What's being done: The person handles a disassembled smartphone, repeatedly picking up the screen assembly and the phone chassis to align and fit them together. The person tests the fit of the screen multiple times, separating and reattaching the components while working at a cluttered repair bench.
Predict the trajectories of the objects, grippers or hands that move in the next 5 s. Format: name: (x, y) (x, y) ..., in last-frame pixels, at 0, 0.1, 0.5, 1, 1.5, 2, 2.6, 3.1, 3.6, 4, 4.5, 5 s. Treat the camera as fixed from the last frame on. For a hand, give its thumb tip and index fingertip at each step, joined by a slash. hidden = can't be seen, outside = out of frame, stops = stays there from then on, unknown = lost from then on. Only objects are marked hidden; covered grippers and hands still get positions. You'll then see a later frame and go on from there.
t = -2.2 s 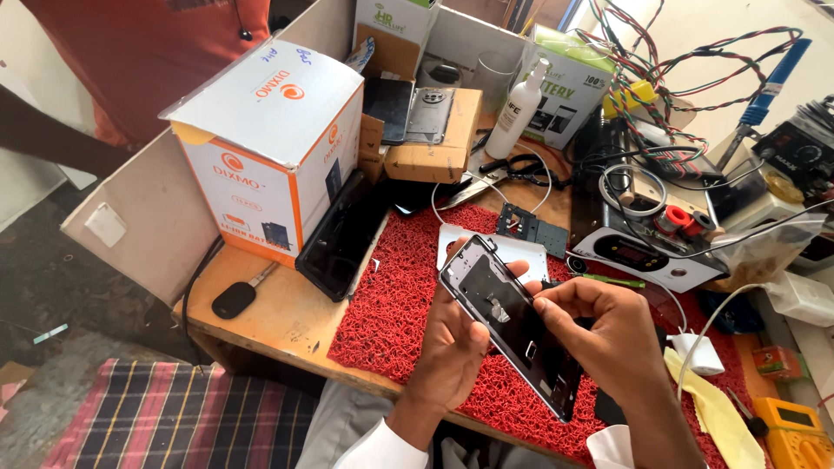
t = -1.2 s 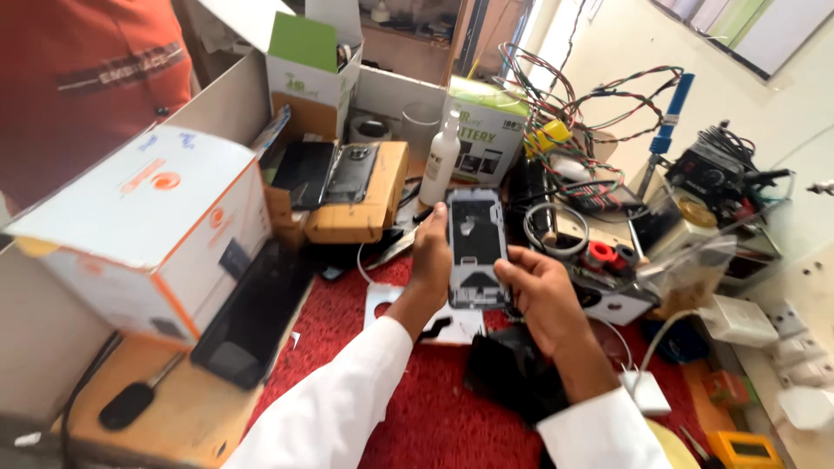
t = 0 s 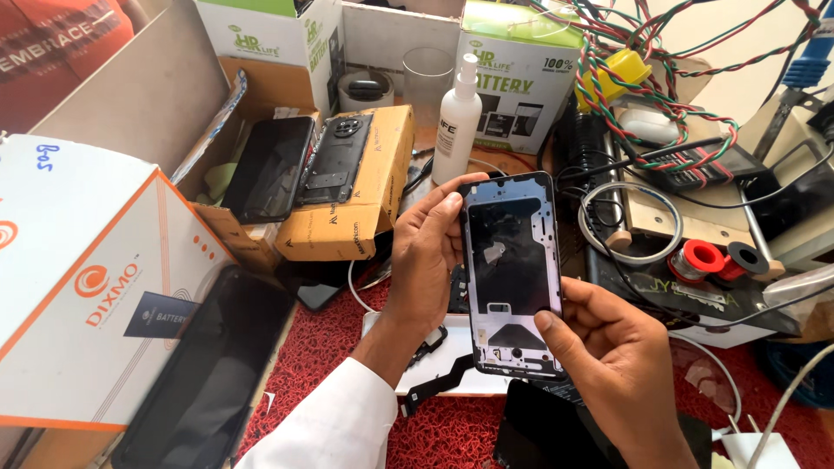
smartphone chassis frame: (512, 274) (512, 273) (515, 275) (545, 320) (553, 355) (484, 314) (481, 309) (472, 313) (441, 315) (456, 328) stops
black phone screen assembly: (547, 430) (547, 430) (547, 430) (547, 430) (547, 430) (570, 428) (610, 321) (600, 348) (589, 444) outside (530, 453) (536, 457)
left hand: (453, 194)/(485, 178) (454, 195)/(486, 179) (461, 195)/(486, 179) (534, 239)/(549, 220) (551, 251)/(572, 257) (464, 218)/(488, 221) (456, 208)/(474, 223) (462, 212)/(483, 234) (473, 217)/(487, 248) (496, 236)/(510, 267) stops
right hand: (545, 319)/(548, 282) (546, 321)/(546, 280) (547, 315)/(550, 274) (630, 274)/(629, 248) (613, 277)/(610, 264) outside/(604, 392) (648, 257)/(653, 219) (653, 272)/(689, 192) (587, 377)/(572, 280) (535, 411)/(509, 278) (554, 414)/(556, 254) (558, 420)/(548, 259)

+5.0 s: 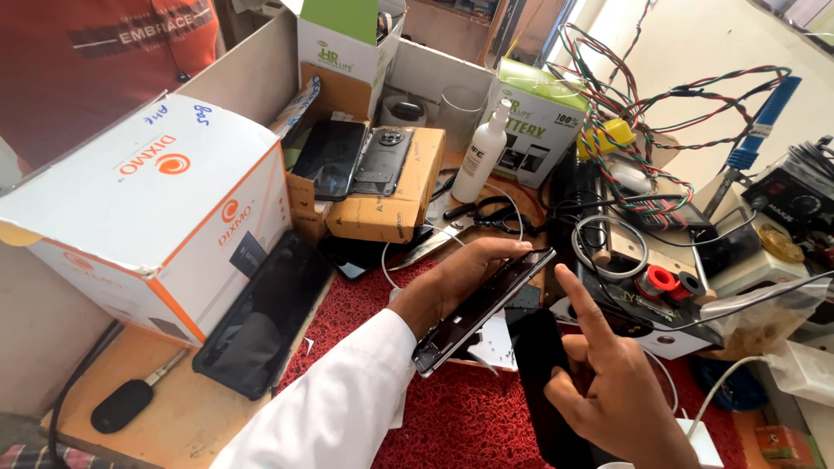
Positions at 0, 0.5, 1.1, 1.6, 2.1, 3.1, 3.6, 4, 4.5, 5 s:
smartphone chassis frame: (483, 310) (483, 304) (520, 334) (550, 342) (551, 348) (551, 349) (548, 352) (548, 353) (546, 349) (542, 346)
black phone screen assembly: (549, 387) (581, 416) (578, 436) stops
left hand: (526, 243)/(532, 267) (515, 229)/(523, 257) (538, 244)/(545, 259) (546, 290)/(583, 261) (538, 279)/(580, 269) (539, 296)/(575, 258) (550, 295)/(579, 258) (548, 297)/(577, 265) (542, 292)/(572, 262) (542, 288)/(559, 260)
right hand: (561, 375)/(570, 255) (604, 379)/(567, 333) (596, 294)/(591, 272) (613, 291)/(612, 284) (611, 292)/(613, 286) (615, 286)/(620, 284) (613, 287)/(617, 285) (611, 288)/(615, 286) (607, 289)/(609, 286) (604, 291)/(606, 287)

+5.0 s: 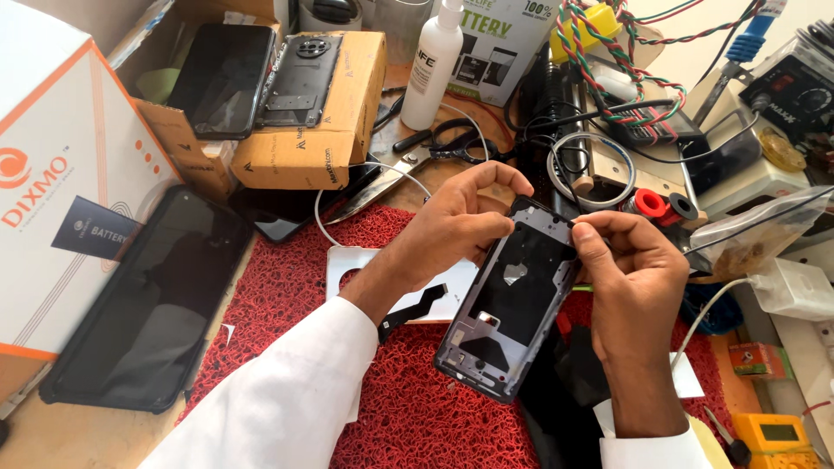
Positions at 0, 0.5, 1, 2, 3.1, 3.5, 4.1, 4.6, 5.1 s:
smartphone chassis frame: (509, 298) (503, 299) (493, 302) (474, 300) (464, 279) (449, 260) (443, 250) (445, 345) outside
left hand: (507, 230)/(527, 193) (518, 205)/(520, 197) (507, 198)/(504, 198) (503, 209)/(522, 219) (476, 177)/(490, 186) (445, 158)/(461, 168) (425, 144)/(439, 150) (358, 264)/(372, 252) outside
right hand: (581, 227)/(583, 221) (576, 230)/(577, 220) (578, 234)/(566, 220) (558, 254)/(538, 221) (484, 310)/(478, 254) (469, 340)/(468, 249) (467, 349)/(475, 233) (534, 423)/(515, 316) (488, 429)/(476, 406)

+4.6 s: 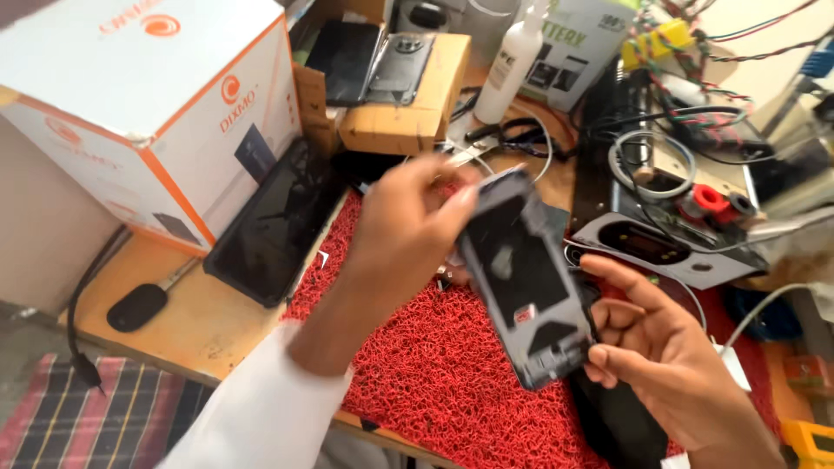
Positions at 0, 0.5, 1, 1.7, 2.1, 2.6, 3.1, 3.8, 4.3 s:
smartphone chassis frame: (525, 278) (471, 398) (475, 397) (485, 444) (474, 434) (496, 435) (486, 445) (490, 425) (481, 441)
left hand: (470, 195)/(477, 192) (396, 409)/(382, 396) (385, 350)/(378, 328) (391, 351)/(385, 342) (381, 361)/(379, 358) (393, 388)/(380, 369) (400, 383)/(392, 364) (408, 365)/(399, 342) (395, 407)/(390, 396)
right hand: (595, 356)/(582, 272) (547, 375)/(537, 357) (557, 367)/(558, 343) (572, 394)/(577, 399) (577, 379)/(596, 357) (631, 429)/(688, 382) outside/(655, 441) (603, 450)/(641, 417) outside/(592, 449)

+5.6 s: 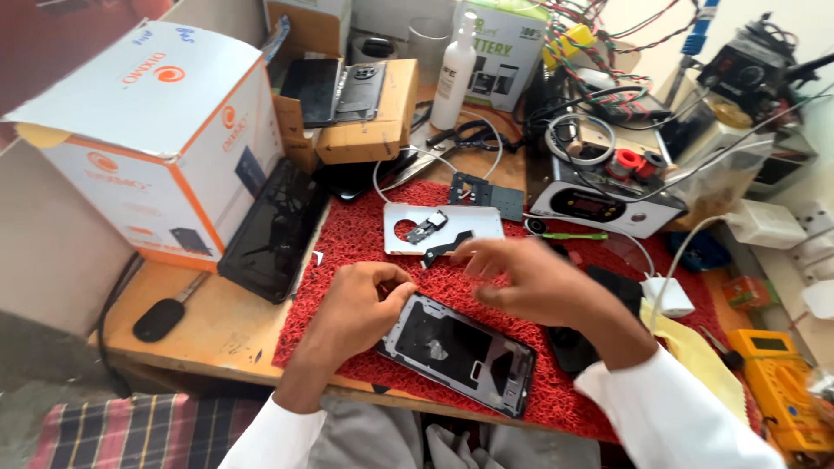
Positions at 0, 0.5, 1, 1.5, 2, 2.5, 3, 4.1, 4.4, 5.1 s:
smartphone chassis frame: (459, 353) (461, 356) (435, 367) (428, 363) (431, 362) (441, 363) (448, 361) (438, 354) stops
black phone screen assembly: (571, 336) (571, 324) (469, 352) (467, 351) (468, 353) (461, 358) (459, 352) (603, 334) (580, 352) (502, 347)
left hand: (412, 286)/(411, 284) (412, 286)/(402, 275) (364, 380)/(368, 255) (364, 364)/(375, 263) (366, 366)/(381, 272) (377, 369)/(394, 306) (383, 371)/(398, 278) (513, 389)/(503, 357) (454, 459)/(482, 441) (434, 372)/(429, 339)
right hand: (484, 295)/(465, 257) (537, 314)/(569, 265) (454, 393)/(441, 320) (454, 400)/(439, 338) (450, 408)/(436, 345) (519, 420)/(510, 331) (491, 415)/(490, 338) (587, 448)/(581, 371) (615, 460)/(563, 395) (537, 426)/(528, 369)

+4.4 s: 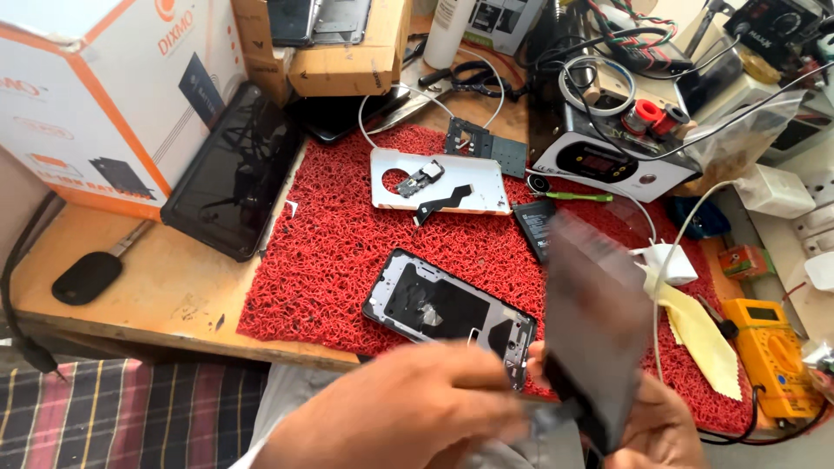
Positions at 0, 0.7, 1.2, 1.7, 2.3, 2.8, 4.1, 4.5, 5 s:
smartphone chassis frame: (450, 317) (450, 317) (450, 317) (450, 317) (449, 329) (451, 330) (485, 335) (495, 356) (493, 341)
black phone screen assembly: (593, 326) (497, 314) (516, 317) (476, 314) (461, 320) (469, 325) (489, 337) (500, 349) (499, 336)
left hand: (480, 446)/(515, 427) (450, 344)/(444, 306) (410, 355)/(391, 237) (377, 353)/(379, 199) (370, 342)/(403, 250) (371, 341)/(396, 265) (454, 312)/(454, 294) (453, 330)/(448, 312) (447, 329)/(449, 305)
right hand: (641, 443)/(581, 371) (550, 403)/(544, 342) (564, 403)/(561, 344) (522, 394)/(521, 336) (509, 391)/(512, 339) (532, 361)/(509, 343) (553, 349)/(544, 316) (572, 377)/(543, 354) (555, 360)/(551, 332)

